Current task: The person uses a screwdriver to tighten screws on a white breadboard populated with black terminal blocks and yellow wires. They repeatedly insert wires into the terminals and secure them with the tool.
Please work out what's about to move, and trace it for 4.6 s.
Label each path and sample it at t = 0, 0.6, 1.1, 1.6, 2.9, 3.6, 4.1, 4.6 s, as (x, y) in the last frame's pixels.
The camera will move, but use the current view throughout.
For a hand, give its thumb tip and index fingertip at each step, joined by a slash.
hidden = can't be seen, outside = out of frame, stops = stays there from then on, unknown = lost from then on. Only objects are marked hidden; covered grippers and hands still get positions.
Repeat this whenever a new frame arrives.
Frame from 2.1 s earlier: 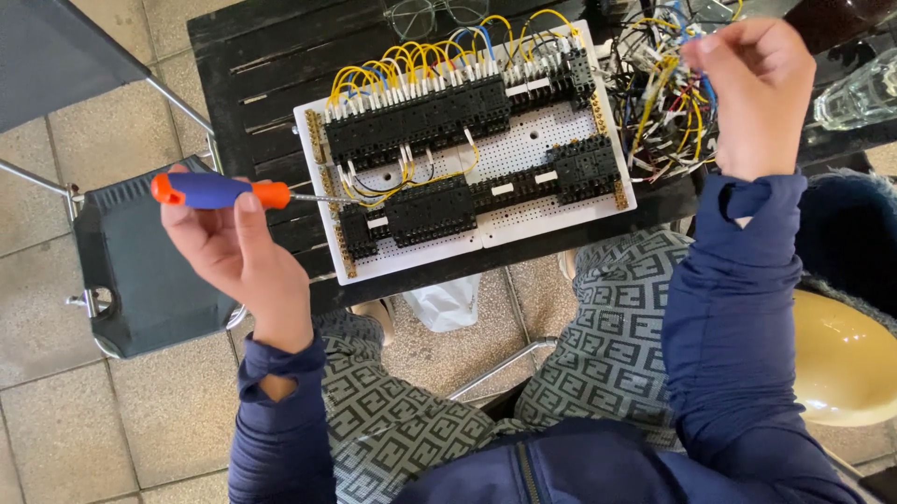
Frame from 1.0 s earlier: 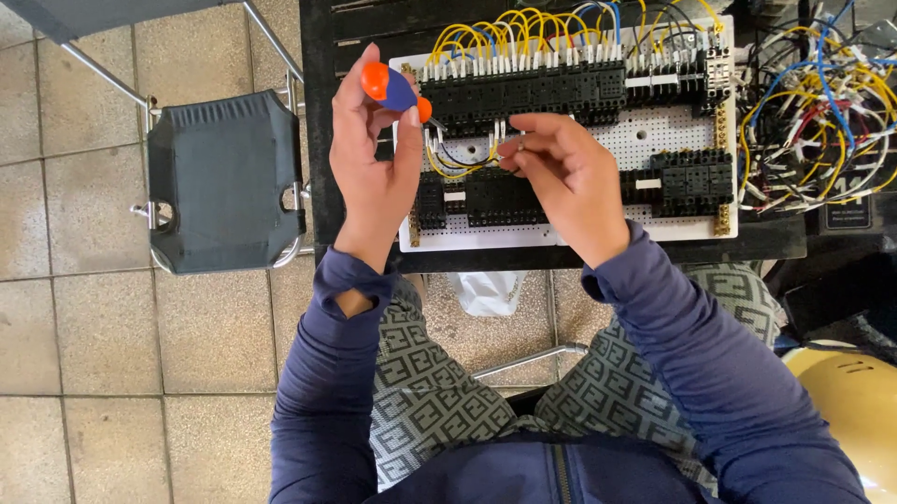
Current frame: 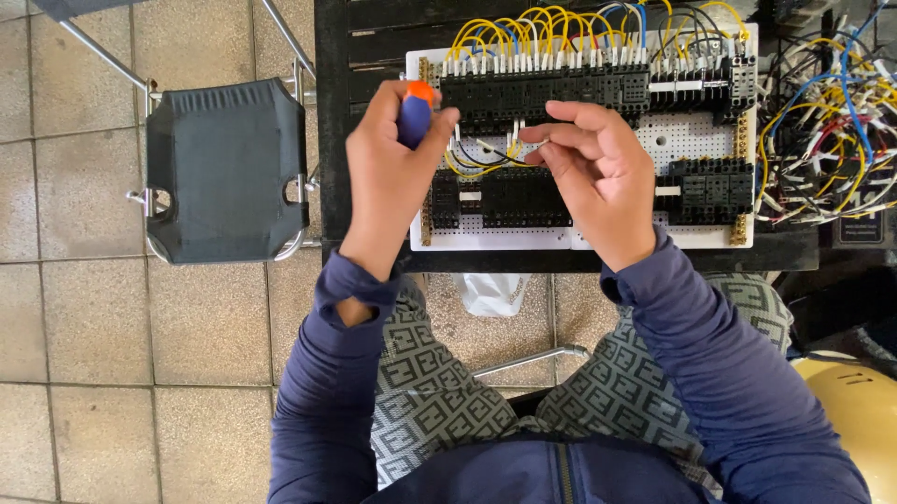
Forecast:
blue and orange screwdriver: (413, 122) (434, 131) (430, 128) (391, 116) (372, 110) (378, 107) (381, 105) (382, 101)
short black wire with white ends: (510, 155) (507, 156) (489, 158) (484, 150) (467, 160) stops
left hand: (452, 115)/(433, 105) (484, 136)/(460, 126) (474, 135)/(452, 123) (427, 111)/(409, 114) (409, 100)/(392, 108) (412, 99)/(396, 106) (415, 91)/(402, 98) (414, 90)/(404, 95)
right hand: (550, 148)/(551, 112) (548, 140)/(547, 112) (477, 156)/(495, 164) (486, 150)/(491, 161) (473, 157)/(483, 181) (469, 154)/(477, 178) (472, 155)/(482, 174) (472, 152)/(483, 173)

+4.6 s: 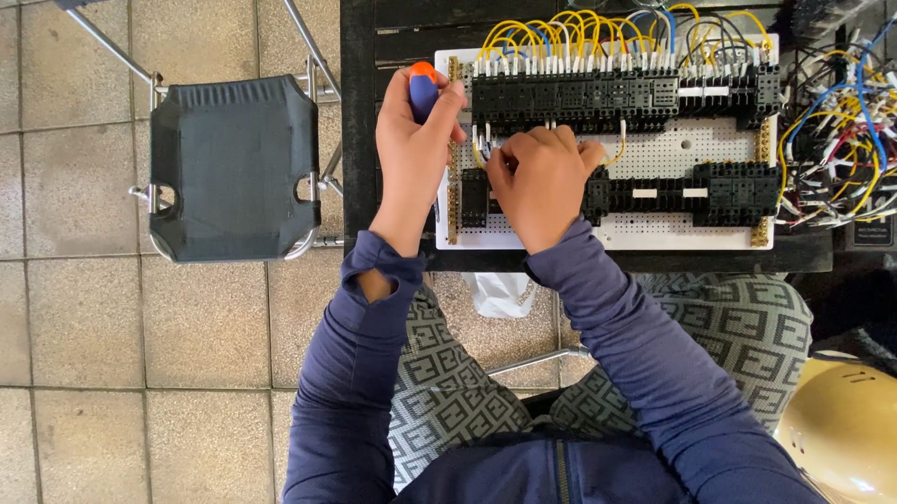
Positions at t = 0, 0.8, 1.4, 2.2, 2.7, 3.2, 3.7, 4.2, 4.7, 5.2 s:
blue and orange screwdriver: (423, 98) (424, 93) (458, 76) (498, 91) (497, 98) (504, 106) (509, 100) (518, 112) (518, 116) (501, 103)
short black wire with white ends: (496, 158) hidden hidden hidden hidden (512, 177) (527, 175) (532, 174) stops
left hand: (456, 88)/(445, 92) (420, 76)/(413, 57) (447, 81)/(426, 31) (524, 86)/(513, 47) (503, 103)/(519, 68) (507, 113)/(517, 71) (510, 107)/(522, 67) (529, 117)/(534, 86) (526, 119)/(536, 84) (518, 118)/(522, 77)
right hand: (500, 152)/(511, 173) (498, 144)/(512, 163) (498, 146)/(511, 161) (501, 147)/(515, 164) (498, 148)/(515, 165) (515, 168)/(523, 174) (569, 170)/(561, 170) (552, 161)/(558, 150) (560, 160)/(571, 138) (559, 160)/(582, 144)

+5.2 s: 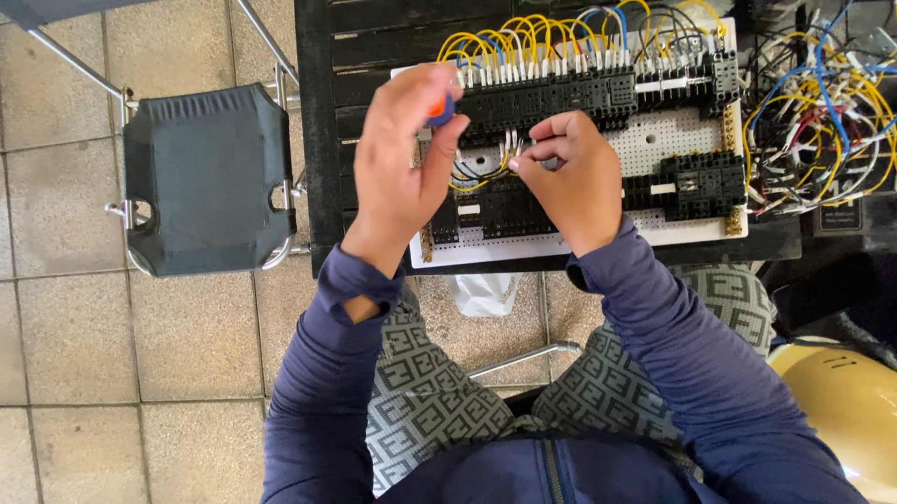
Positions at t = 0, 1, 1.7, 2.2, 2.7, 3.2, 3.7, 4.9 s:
blue and orange screwdriver: (440, 111) (495, 129) (467, 109) (500, 111) (484, 80) (483, 76) (479, 86) (468, 85)
short black wire with white ends: (493, 174) (515, 166) (497, 169) hidden hidden hidden hidden hidden
left hand: (461, 125)/(456, 84) (508, 137)/(498, 104) (483, 115)/(471, 84) (509, 110)/(526, 64) (503, 80)/(508, 21) (490, 85)/(498, 32) (503, 84)/(492, 42) (471, 92)/(483, 39)
right hand: (517, 161)/(537, 144) (525, 159)/(526, 158) (501, 161)/(531, 146) (508, 158)/(538, 145) (512, 151)/(528, 139) (504, 154)/(526, 173) (506, 153)/(519, 175) (508, 155)/(509, 170)

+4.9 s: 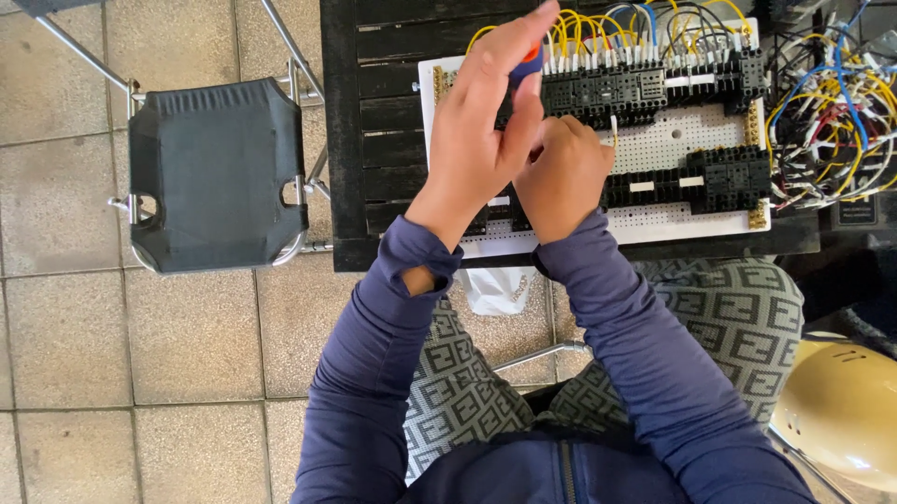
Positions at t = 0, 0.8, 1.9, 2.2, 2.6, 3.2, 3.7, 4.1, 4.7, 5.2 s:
blue and orange screwdriver: (526, 67) (542, 71) (524, 75) (417, 52) (448, 96) (451, 112) (460, 113) (452, 127) (438, 93) (473, 82)
short red wire with white ends: hidden hidden hidden hidden hidden hidden hidden outside (541, 137) (521, 183)
left hand: (528, 75)/(546, 21) (539, 77)/(544, 31) (514, 84)/(509, 47) (391, 67)/(343, 30) (430, 107)/(397, 69) (431, 124)/(404, 88) (441, 123)/(418, 88) (432, 123)/(403, 83) (429, 99)/(387, 54) (469, 92)/(449, 42)
right hand: (537, 148)/(539, 162) (504, 220)/(524, 169) (896, 57)/(885, 46) (852, 100)/(854, 90) (841, 68)/(850, 70) (883, 71)/outside (866, 87)/(866, 89) outside (566, 172)/(567, 173) (548, 189)/(538, 178)

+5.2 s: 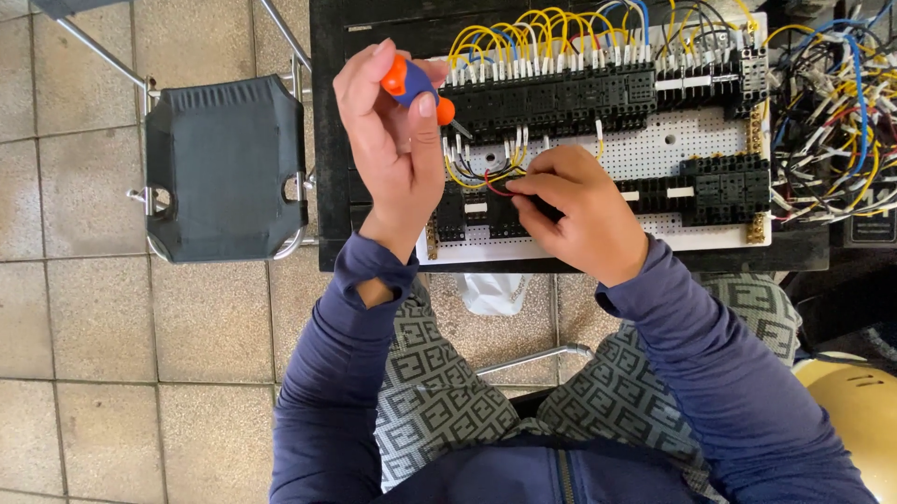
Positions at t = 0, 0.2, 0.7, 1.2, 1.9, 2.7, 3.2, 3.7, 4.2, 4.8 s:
blue and orange screwdriver: (422, 92) (435, 93) (444, 99) (448, 99) (389, 111) (440, 158) (439, 178) (437, 176) (433, 183) (431, 172)
short red wire with white ends: (495, 190) (496, 191) (502, 189) (500, 173) (499, 174) (494, 172) (504, 171) (503, 173) (506, 180) (508, 169)
left hand: (419, 103)/(393, 53) (426, 108)/(418, 49) (447, 111)/(438, 72) (454, 111)/(445, 72) (390, 126)/(381, 91) (467, 156)/(464, 137) (476, 169)/(492, 149) (474, 167)/(492, 157) (481, 177)/(495, 174) (479, 172)/(492, 165)
right hand: (522, 197)/(512, 185) (514, 197)/(512, 192) (531, 180)/(518, 181) (525, 166)/(515, 166) (520, 175)/(522, 167) (513, 164)/(515, 163) (522, 166)/(520, 155) (527, 171)/(525, 159) (523, 177)/(519, 169) (522, 185)/(524, 158)

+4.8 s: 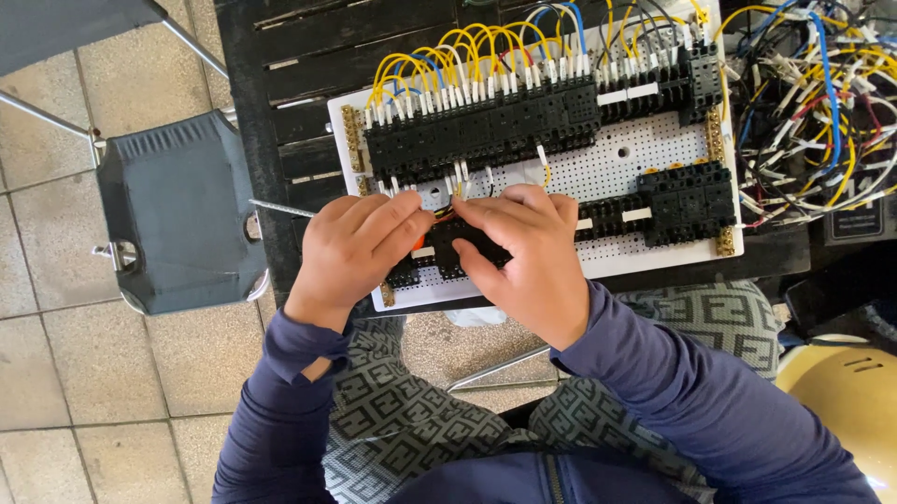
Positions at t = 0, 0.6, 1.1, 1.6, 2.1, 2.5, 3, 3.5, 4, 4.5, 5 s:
blue and orange screwdriver: (364, 228) (361, 232) (363, 227) (367, 229) (364, 230) (363, 226) (364, 226) (364, 228) (353, 228) (329, 219) (332, 213)
short red wire with white ends: (444, 217) (441, 220) (442, 218) (444, 220) (444, 220) (442, 218) (442, 220) (436, 222) (412, 216) stops
left hand: (419, 216)/(428, 213) (411, 224)/(422, 217) (412, 219)/(424, 214) (419, 217)/(425, 214) (416, 223)/(424, 218) (414, 216)/(421, 213) (408, 219)/(420, 216) (407, 214)/(410, 217) (392, 214)/(389, 209) (355, 195)/(354, 187) (353, 190)/(355, 184)
right hand: (458, 236)/(454, 209) (457, 250)/(454, 212) (458, 249)/(453, 212) (458, 248)/(455, 209) (458, 251)/(455, 212) (458, 250)/(455, 211) (457, 251)/(452, 212) (446, 245)/(444, 210) (405, 216)/(417, 214) (398, 210)/(419, 219) (406, 204)/(416, 218)

